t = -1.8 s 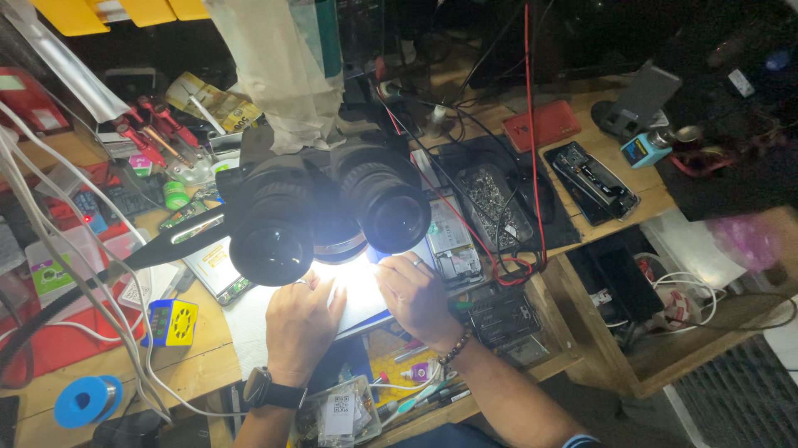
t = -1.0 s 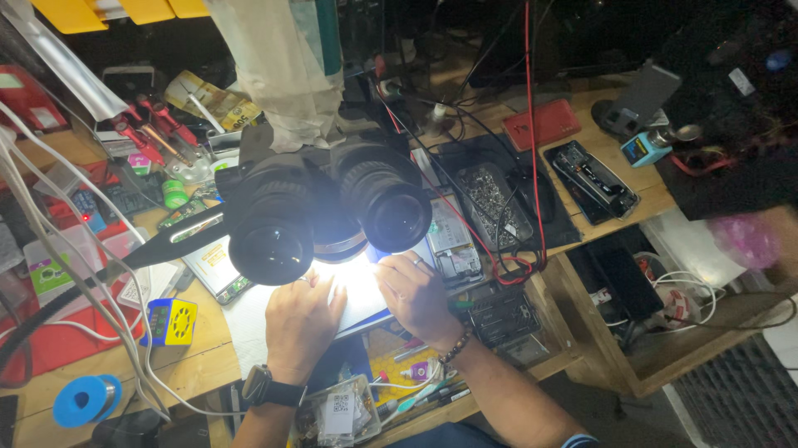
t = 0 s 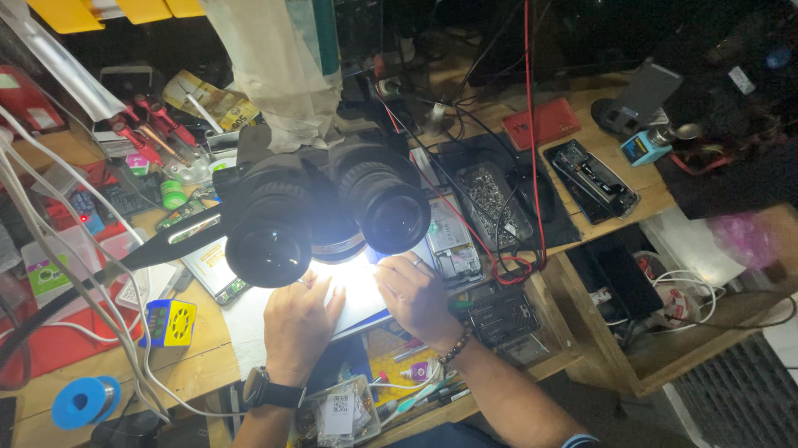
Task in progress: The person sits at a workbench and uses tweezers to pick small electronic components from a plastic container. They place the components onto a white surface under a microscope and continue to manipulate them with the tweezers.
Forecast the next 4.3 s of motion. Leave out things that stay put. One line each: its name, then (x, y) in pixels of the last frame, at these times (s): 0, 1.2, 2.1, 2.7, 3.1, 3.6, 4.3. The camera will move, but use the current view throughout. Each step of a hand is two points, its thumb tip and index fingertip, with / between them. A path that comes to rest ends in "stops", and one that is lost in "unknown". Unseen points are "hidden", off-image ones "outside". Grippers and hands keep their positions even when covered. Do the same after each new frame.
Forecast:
metal tweezers: hidden hidden hidden (373, 279) (386, 311) (339, 411) (322, 409)
left hand: (341, 290)/(327, 281) (342, 289)/(327, 282) (341, 289)/(327, 286) (326, 317)/(322, 309) (301, 334)/(305, 328) (264, 354)/(260, 348) (290, 426)/(280, 425)
right hand: (376, 277)/(373, 269) (375, 280)/(371, 270) (380, 279)/(377, 272) (376, 280)/(370, 273) (397, 316)/(393, 312) (349, 413)/(336, 410) (338, 413)/(330, 406)

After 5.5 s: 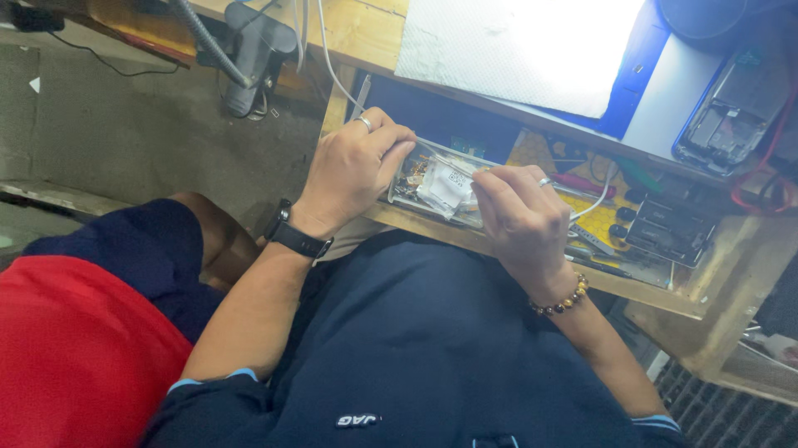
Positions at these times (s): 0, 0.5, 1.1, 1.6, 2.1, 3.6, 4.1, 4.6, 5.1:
metal tweezers: (466, 175) (475, 179) (529, 180) (520, 196) (510, 197) (490, 190) (488, 199) (485, 199) (480, 192)
small plastic packets with white QR label: (445, 187) (443, 187) (451, 182) (452, 181) (450, 183) (445, 180) (440, 163) (433, 159) (428, 143)
left hand: (408, 143)/(409, 140) (428, 158)/(423, 153) (449, 206)/(453, 167) (461, 208)/(443, 164) (439, 176)/(439, 164) (444, 191)/(439, 157) (418, 170)/(437, 154) (418, 161)/(434, 149) (416, 150)/(422, 132)
right hand: (479, 186)/(481, 175) (477, 188)/(485, 173) (535, 190)/(543, 181) (526, 210)/(515, 202) (537, 208)/(522, 201) (503, 202)/(498, 191) (500, 209)/(500, 201) (501, 209)/(498, 200) (491, 207)/(491, 194)

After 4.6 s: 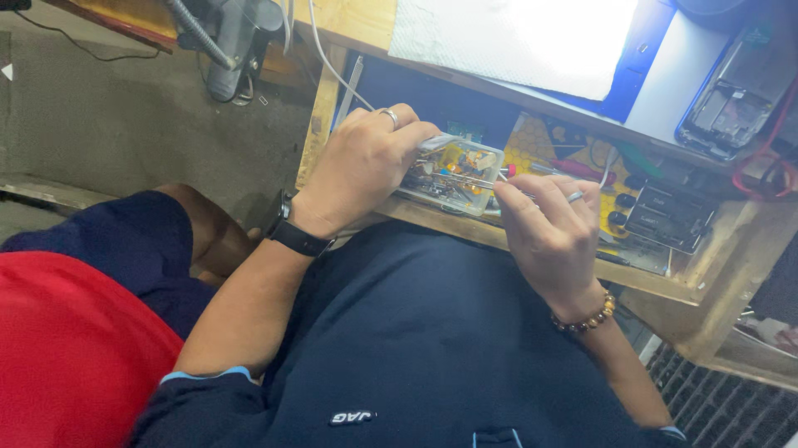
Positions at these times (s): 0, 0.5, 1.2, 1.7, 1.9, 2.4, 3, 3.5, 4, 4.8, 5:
metal tweezers: (486, 184) (481, 177) (477, 174) (478, 163) (474, 158) (484, 160) (491, 169) (492, 169) (490, 165) (486, 170) (476, 168)
small plastic packets with white QR label: (430, 143) (424, 126) (422, 120) stops
left hand: (416, 144)/(433, 132) (414, 133)/(420, 114) (409, 129)/(417, 110) stops
right hand: (503, 195)/(501, 185) (493, 193)/(493, 179) (488, 187)/(487, 175) (491, 176)/(492, 161) (488, 172)/(486, 157) (497, 175)/(497, 162) (502, 183)/(504, 171) (502, 182)/(505, 170) (503, 180)/(504, 165) (498, 184)/(497, 169) (489, 184)/(489, 168)

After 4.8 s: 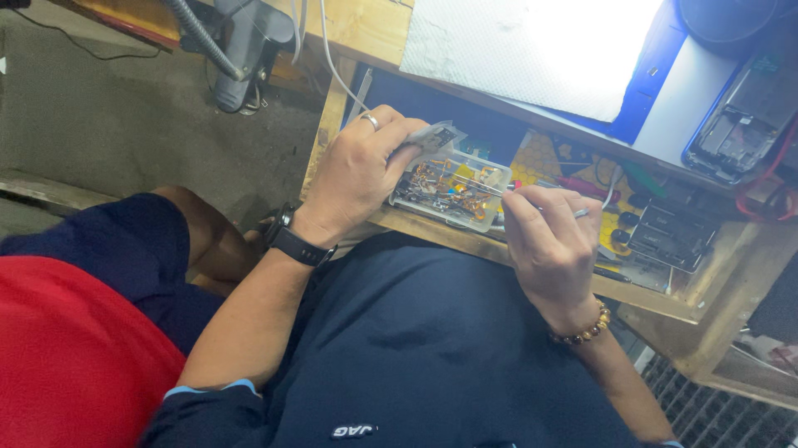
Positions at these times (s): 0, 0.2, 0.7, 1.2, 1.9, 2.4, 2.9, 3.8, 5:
metal tweezers: (496, 193) (487, 191) (498, 184) (496, 184) (501, 185) (502, 198) (502, 184) (512, 196) (676, 76)
small plastic packets with white QR label: (434, 138) (434, 138) (434, 139) (433, 139) (433, 139) (433, 141) (433, 142) (433, 144) (464, 191)
left hand: (419, 147)/(427, 127) (420, 148)/(427, 127) (418, 148)/(427, 130) (419, 149)/(426, 129) (418, 149)/(428, 129) (422, 152)/(429, 133) (419, 153)/(429, 132) (421, 157)/(430, 135) (476, 207)/(476, 193)
right hand: (508, 207)/(509, 193) (499, 206)/(500, 191) (509, 198)/(512, 187) (508, 200)/(509, 186) (511, 201)/(514, 188) (511, 209)/(517, 202) (514, 197)/(520, 185) (532, 207)/(536, 197) (678, 81)/(687, 74)

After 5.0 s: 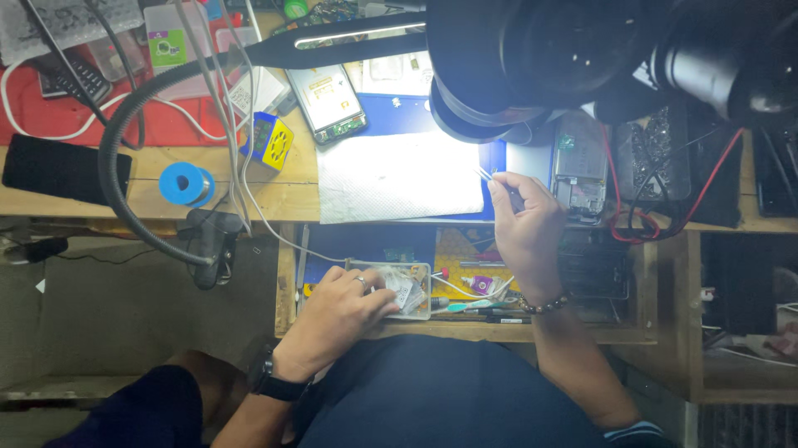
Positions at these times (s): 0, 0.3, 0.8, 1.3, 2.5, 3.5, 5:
left hand: (393, 307)/(390, 297) (402, 228)/(408, 213) (428, 163)/(425, 161) (430, 168)/(427, 160) (429, 174)/(432, 163) (428, 164)/(427, 157) (431, 168)/(435, 157)

